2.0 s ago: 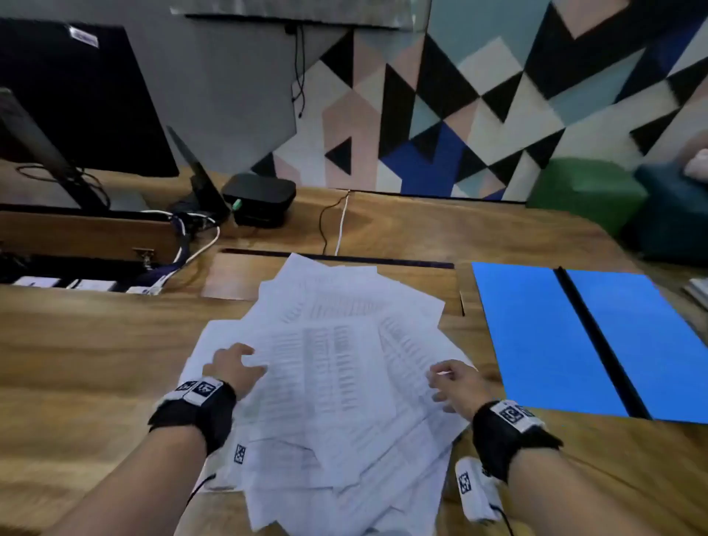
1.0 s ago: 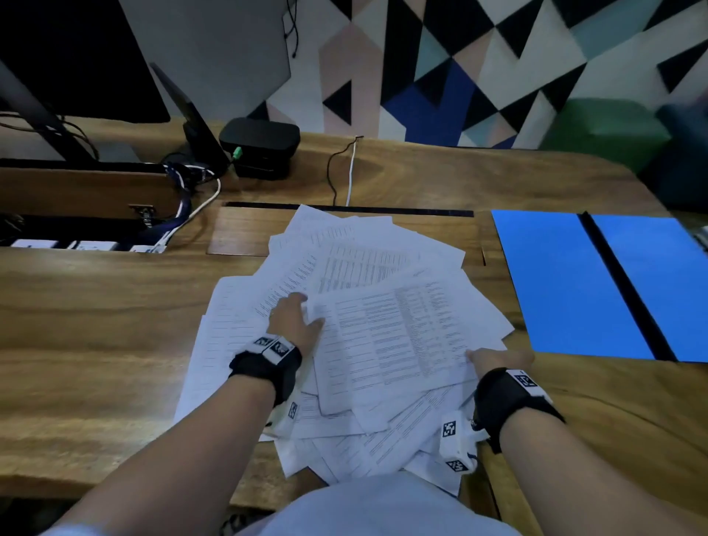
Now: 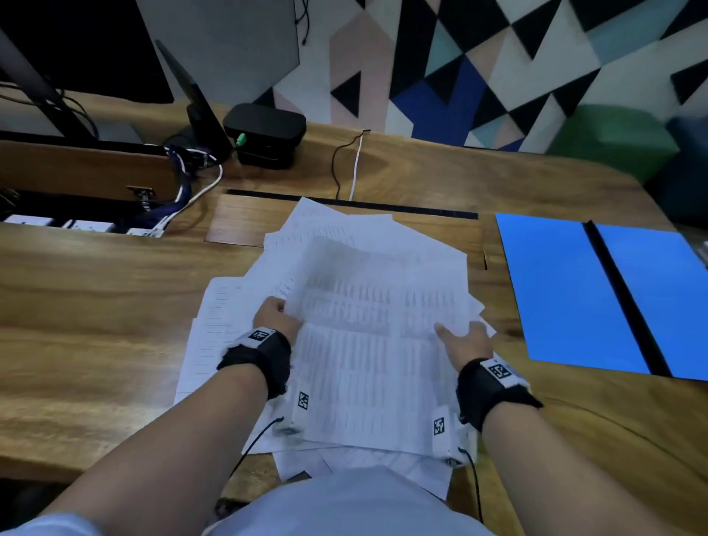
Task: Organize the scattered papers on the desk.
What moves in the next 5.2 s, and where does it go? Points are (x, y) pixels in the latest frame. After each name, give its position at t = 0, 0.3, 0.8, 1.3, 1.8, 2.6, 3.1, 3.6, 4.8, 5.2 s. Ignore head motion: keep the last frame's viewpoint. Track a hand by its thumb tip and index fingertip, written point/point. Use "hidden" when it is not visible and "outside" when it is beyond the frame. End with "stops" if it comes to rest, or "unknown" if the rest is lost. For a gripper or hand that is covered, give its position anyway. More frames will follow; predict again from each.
pile of printed white papers: (371, 343) (364, 347) (357, 351) (365, 349) (324, 344) (336, 339) (347, 351) (346, 359) (378, 343) (378, 344)
left hand: (297, 316)/(293, 311) (326, 326)/(323, 325) (261, 329)/(233, 321) (287, 330)/(273, 315) (267, 330)/(257, 306) (278, 304)/(279, 289) (304, 329)/(300, 303) (299, 332)/(295, 317) (319, 307)/(311, 287) (327, 327)/(340, 334)
right hand: (440, 326)/(457, 326) (428, 323)/(428, 326) (443, 333)/(463, 327) (448, 332)/(450, 331) (414, 319)/(419, 308) (428, 301)/(408, 286) (434, 345)/(446, 339) (428, 316)/(431, 310) (444, 335)/(457, 337) (437, 333)/(455, 321)

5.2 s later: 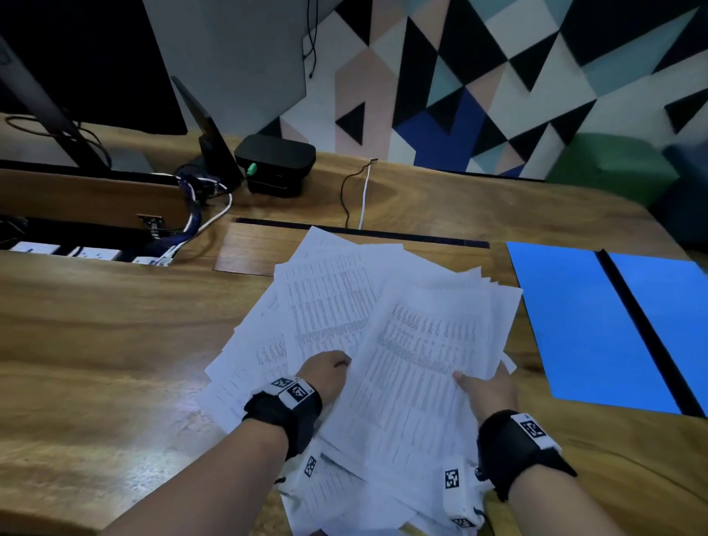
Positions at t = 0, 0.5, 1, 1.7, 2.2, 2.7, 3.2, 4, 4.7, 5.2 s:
pile of printed white papers: (393, 381) (349, 375) (367, 384) (381, 394) (402, 338) (388, 291) (353, 374) (366, 373) (385, 372) (375, 389)
left hand: (339, 363)/(353, 370) (301, 367)/(308, 356) (274, 378)/(249, 359) (312, 341)/(305, 351) (351, 331)/(351, 299) (341, 315)/(336, 302) (288, 376)/(277, 366) (278, 385)/(274, 372) (300, 350)/(292, 352) (294, 374)/(287, 365)
right hand: (455, 370)/(472, 356) (381, 344)/(403, 317) (446, 353)/(451, 346) (427, 377)/(433, 360) (438, 342)/(441, 323) (449, 351)/(473, 315) (445, 388)/(464, 391) (527, 335)/(525, 318) (479, 354)/(484, 335) (433, 393)/(435, 392)

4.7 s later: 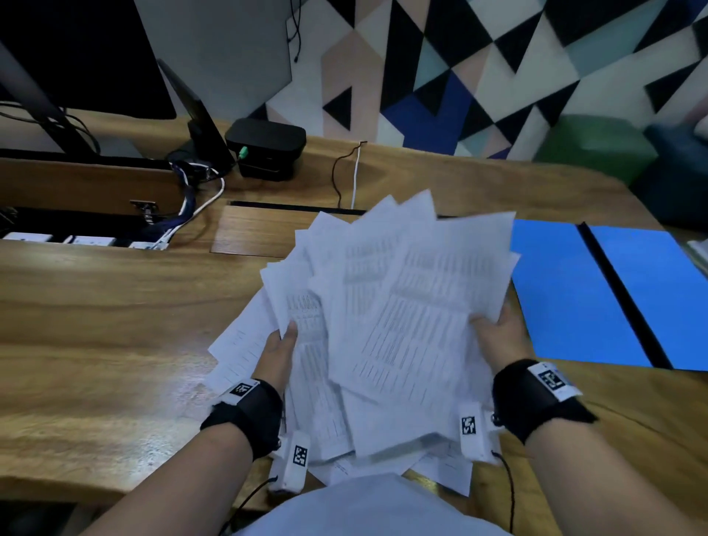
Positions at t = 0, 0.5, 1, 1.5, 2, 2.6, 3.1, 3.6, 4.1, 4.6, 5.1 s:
pile of printed white papers: (382, 337) (373, 355) (360, 339) (355, 356) (356, 349) (355, 355) (337, 354) (340, 355) (353, 352) (343, 352) (356, 344)
left hand: (301, 319)/(293, 324) (295, 345)/(288, 338) (290, 350)/(273, 336) (313, 337)/(299, 333) (314, 350)/(298, 338) (319, 359)/(300, 330) (270, 366)/(255, 339) (287, 365)/(275, 334) (287, 364)/(276, 334) (289, 363)/(278, 331) (288, 313)/(289, 320)
right hand: (468, 317)/(473, 300) (427, 354)/(429, 355) (505, 282)/(503, 275) (415, 313)/(421, 298) (440, 354)/(434, 357) (424, 360)/(418, 364) (440, 335)/(442, 330) (416, 347)/(432, 336) (484, 320)/(484, 311) (604, 239)/(599, 226) (435, 313)/(439, 312)

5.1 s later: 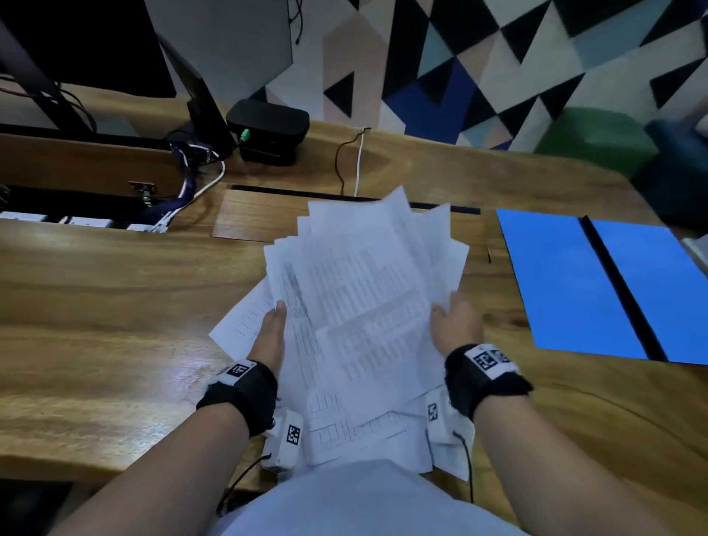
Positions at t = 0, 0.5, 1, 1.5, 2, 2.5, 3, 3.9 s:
pile of printed white papers: (360, 332) (355, 341) (345, 339) (347, 340) (359, 347) (359, 344) (337, 342) (337, 336)
left hand: (292, 299)/(292, 306) (303, 343)/(286, 309) (290, 353)/(272, 325) (296, 354)/(280, 324) (312, 343)/(295, 322) (324, 346)/(302, 319) (270, 356)/(255, 323) (267, 355)/(253, 325)
right hand: (439, 302)/(442, 302) (410, 320)/(414, 327) (415, 300)/(449, 290) (496, 229)/(493, 227) (553, 170)/(551, 164) (404, 341)/(397, 316) (424, 314)/(442, 321) (450, 314)/(459, 316)

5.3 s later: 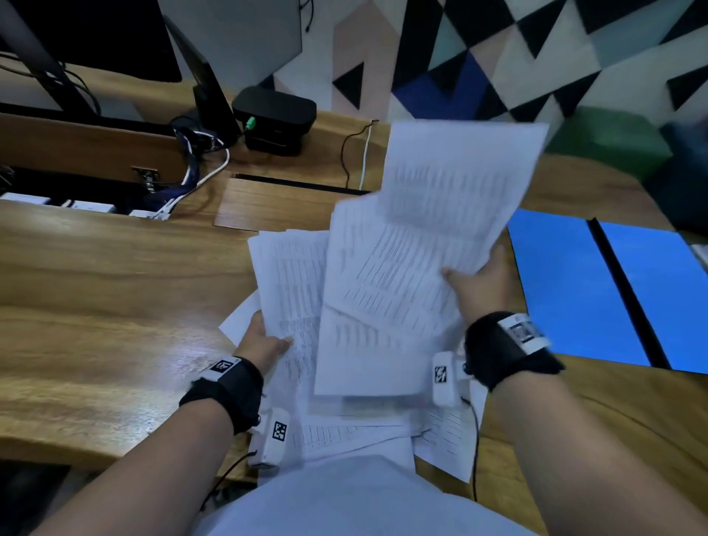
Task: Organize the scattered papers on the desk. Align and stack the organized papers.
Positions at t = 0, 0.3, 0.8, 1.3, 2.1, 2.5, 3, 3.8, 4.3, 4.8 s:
pile of printed white papers: (360, 326) (349, 338) (314, 337) (312, 335) (320, 336) (335, 338) (366, 341) (368, 344) (396, 294) (454, 219)
left hand: (289, 334)/(276, 312) (289, 313)/(278, 310) (247, 347)/(236, 318) (244, 350)/(229, 319) (248, 347)/(229, 320) (282, 338)/(272, 312) (317, 343)/(301, 305) (327, 339)/(312, 305) (344, 308)/(342, 263) (405, 234)/(377, 204)
right hand: (439, 270)/(464, 245) (411, 316)/(414, 322) (400, 318)/(438, 315) (434, 312)/(439, 312) (437, 313)/(439, 303) (529, 228)/(529, 222) (430, 317)/(430, 311) (434, 329)/(428, 330) (440, 290)/(439, 290) (497, 249)/(528, 223)

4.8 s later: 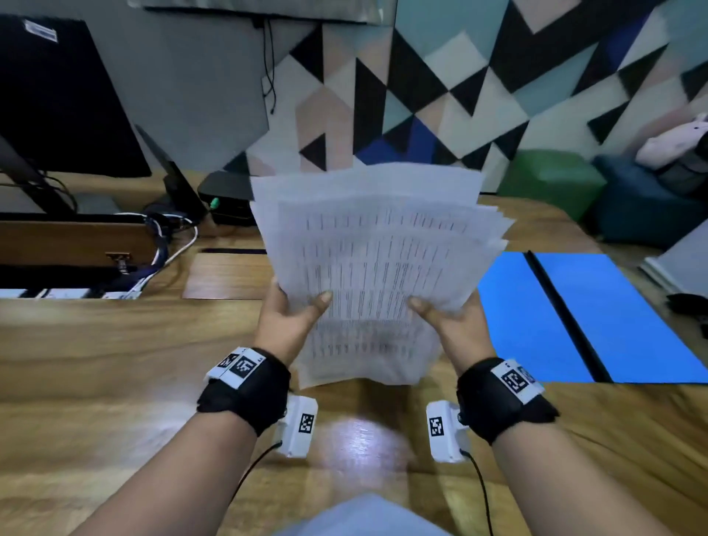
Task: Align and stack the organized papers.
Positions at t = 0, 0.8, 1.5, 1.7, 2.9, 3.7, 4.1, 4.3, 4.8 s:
pile of printed white papers: (371, 276) (374, 280) (373, 295) (374, 292) (378, 311) (381, 305) (376, 300) (373, 310) (372, 305)
left hand: (330, 294)/(307, 270) (340, 287)/(329, 264) (305, 230)/(300, 226) (301, 239)/(305, 240) (311, 239)/(321, 260) (353, 286)/(324, 259) (321, 290)/(326, 274) (318, 293)/(320, 266) (318, 292)/(291, 239)
right hand: (406, 298)/(435, 271) (430, 278)/(444, 256) (420, 275)/(447, 240) (417, 279)/(440, 248) (421, 281)/(439, 250) (429, 284)/(458, 252) (427, 293)/(433, 263) (425, 299)/(436, 274) (417, 286)/(455, 234)

